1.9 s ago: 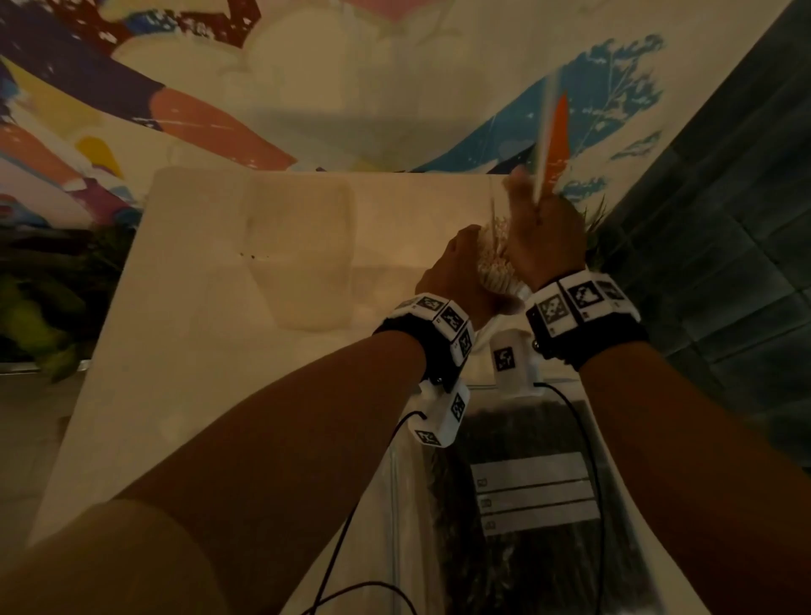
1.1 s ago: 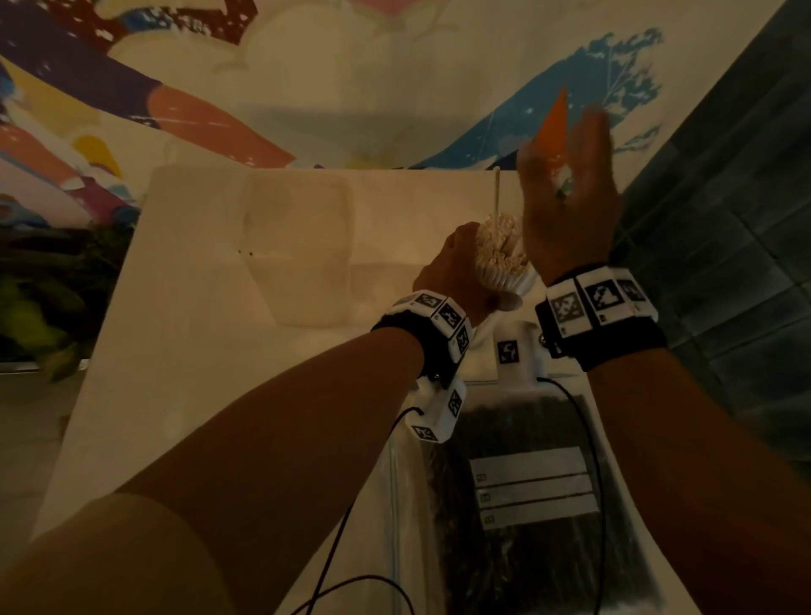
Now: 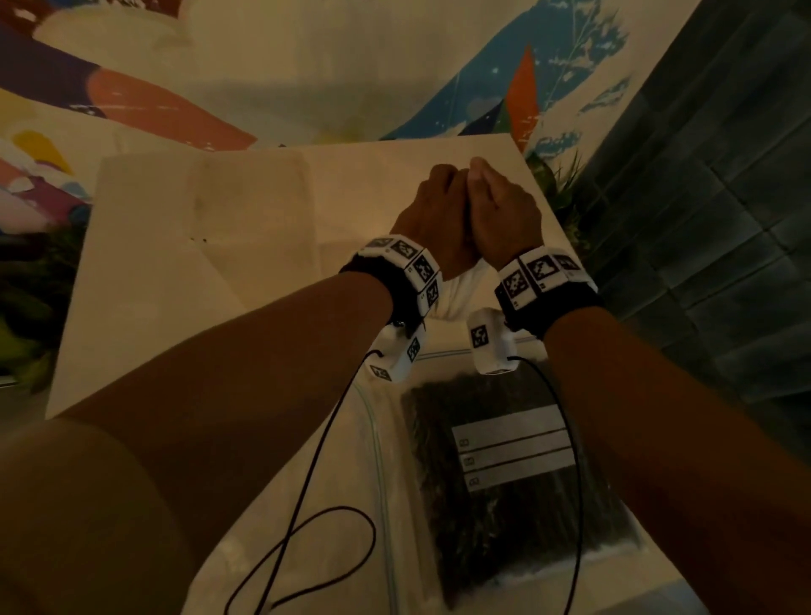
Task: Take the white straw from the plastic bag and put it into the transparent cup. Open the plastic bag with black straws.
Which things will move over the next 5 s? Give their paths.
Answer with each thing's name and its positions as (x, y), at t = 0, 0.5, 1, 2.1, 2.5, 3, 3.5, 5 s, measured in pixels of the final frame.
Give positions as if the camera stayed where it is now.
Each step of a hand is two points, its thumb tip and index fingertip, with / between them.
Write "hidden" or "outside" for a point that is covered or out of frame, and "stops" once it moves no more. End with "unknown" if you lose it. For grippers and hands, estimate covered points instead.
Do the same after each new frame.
zip bag of black straws: (513, 472) (513, 472) (499, 476) (645, 509) outside outside outside outside
left hand: (485, 231)/(462, 192) (509, 248)/(462, 143) (439, 377)/(434, 344) (717, 433)/(671, 425) (564, 313)/(534, 355) (222, 402)/(247, 399) (205, 333)/(212, 359) (236, 434)/(224, 443)
right hand: (474, 175)/(472, 164) (486, 150)/(509, 129) (484, 396)/(486, 408) (635, 365)/(635, 391) (519, 441)/(541, 439) (138, 345)/(189, 363) (216, 352)/(210, 355) (290, 464)/(311, 479)

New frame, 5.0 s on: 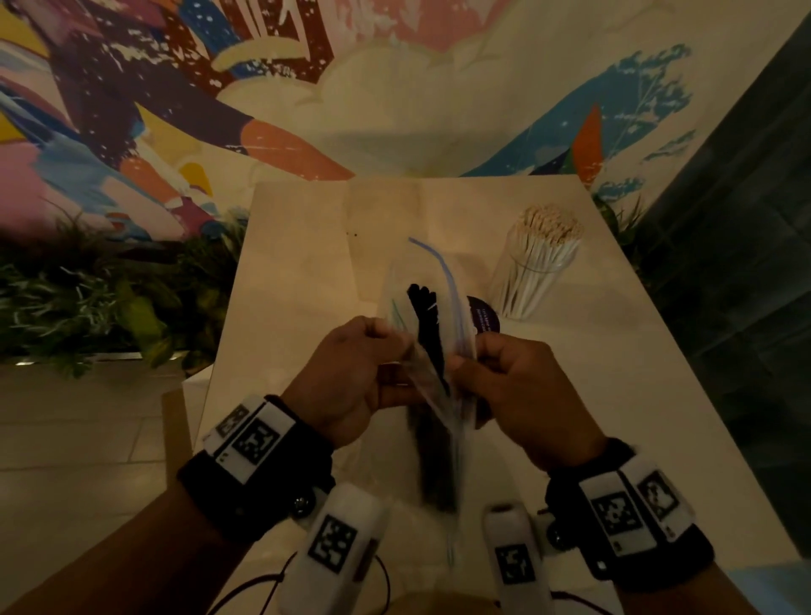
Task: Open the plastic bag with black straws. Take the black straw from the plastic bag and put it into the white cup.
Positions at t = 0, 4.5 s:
zip bag of black straws: (433, 406) (405, 415)
left hand: (408, 337)/(404, 338) (372, 438)/(353, 347)
right hand: (444, 356)/(451, 374) (442, 464)/(468, 357)

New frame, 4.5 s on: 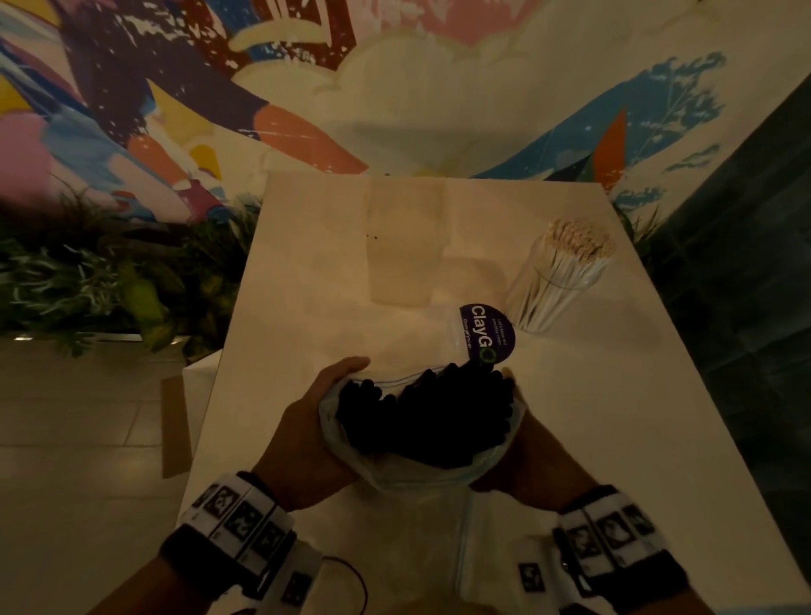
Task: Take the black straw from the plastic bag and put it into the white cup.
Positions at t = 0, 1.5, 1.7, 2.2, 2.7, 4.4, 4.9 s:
zip bag of black straws: (422, 437) (382, 443) (377, 441) (387, 430) (385, 443) (395, 439) (395, 442)
bunch of black straws: hidden hidden hidden hidden (459, 400) (449, 136) (436, 196)
left hand: (388, 464)/(372, 363) (351, 425)/(347, 350) (342, 418)/(341, 352) (344, 395)/(349, 344) (346, 400)/(348, 347) (339, 415)/(338, 353) (342, 419)/(337, 356)
right hand: (458, 493)/(488, 376) (396, 440)/(403, 362) (388, 478)/(402, 357) (412, 406)/(410, 370) (408, 405)/(441, 384) (426, 120)/(442, 102) (413, 153)/(426, 187)

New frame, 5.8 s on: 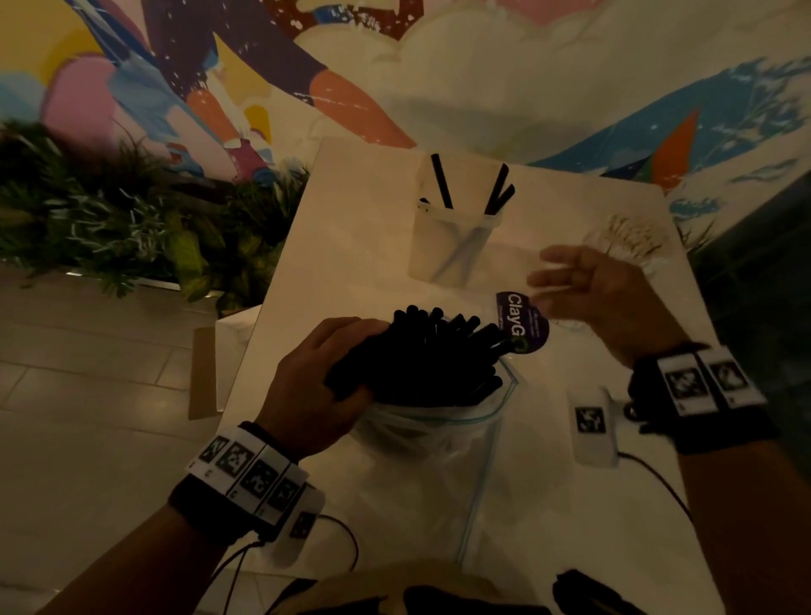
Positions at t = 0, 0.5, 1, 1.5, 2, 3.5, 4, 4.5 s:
zip bag of black straws: (428, 410) (419, 423) (426, 417) (434, 408) (428, 405) (426, 403) (426, 395) (426, 391)
bunch of black straws: hidden hidden hidden (494, 357) (501, 354) (521, 334) (532, 224) (545, 101)
left hand: (376, 377)/(380, 319) (391, 414)/(395, 320) (397, 386)/(387, 333) (398, 357)/(397, 319) (382, 351)/(387, 313) (379, 348)/(388, 306) (379, 345)/(384, 301) (371, 345)/(379, 301)
right hand: (537, 310)/(538, 259) (451, 395)/(459, 319) (446, 381)/(457, 340) (452, 353)/(463, 325) (464, 354)/(473, 348) (479, 330)/(496, 328) unknown

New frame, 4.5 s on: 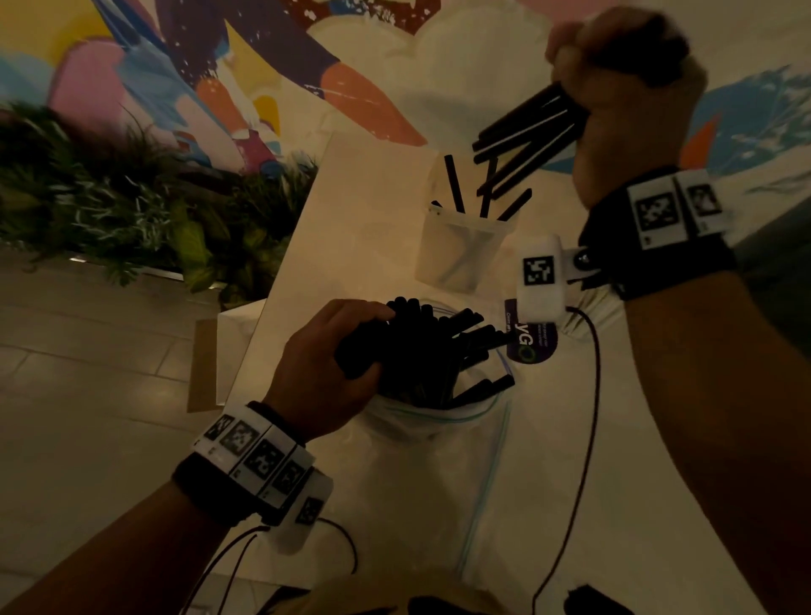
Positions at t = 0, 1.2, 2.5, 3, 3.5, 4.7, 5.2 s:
zip bag of black straws: (433, 406) (431, 403) (415, 411) (414, 414) (413, 413) (426, 413) hidden
bunch of black straws: (577, 108) (501, 198) stops
bunch of black straws: hidden hidden hidden (481, 362) (484, 361) (554, 350) hidden
left hand: (378, 356)/(388, 310) (375, 356)/(386, 311) (402, 368)/(399, 297) (398, 368)/(398, 304) (397, 368)/(399, 303) (401, 367)/(405, 308) unknown
right hand: (565, 58)/(592, 37) (487, 187)/(567, 164) (435, 356)/(457, 305) (447, 349)/(440, 334) (443, 364)/(466, 363) (520, 340)/(540, 335) unknown

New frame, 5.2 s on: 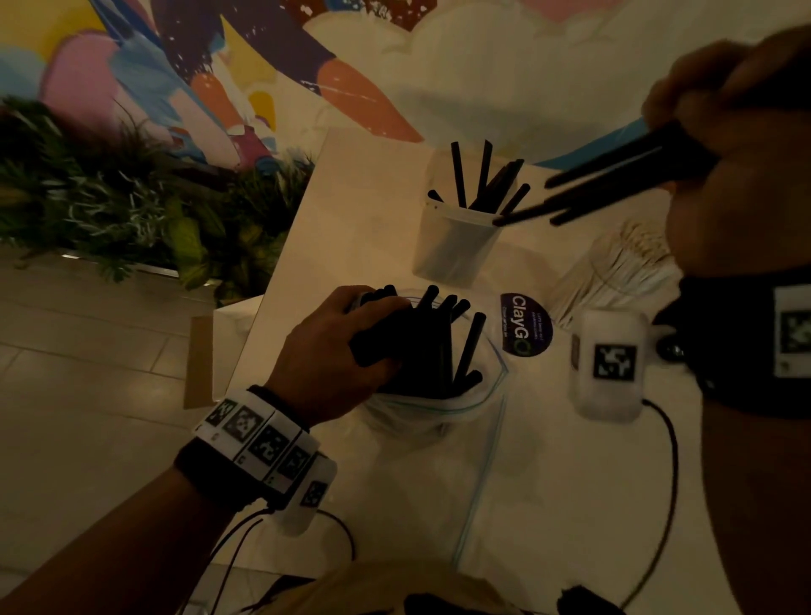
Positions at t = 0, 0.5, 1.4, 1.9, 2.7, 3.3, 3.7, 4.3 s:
zip bag of black straws: hidden hidden (427, 400) (426, 398) (409, 418) (418, 421) (419, 416) (418, 414)
bunch of black straws: hidden hidden hidden hidden hidden (466, 361) (501, 363) (492, 370)

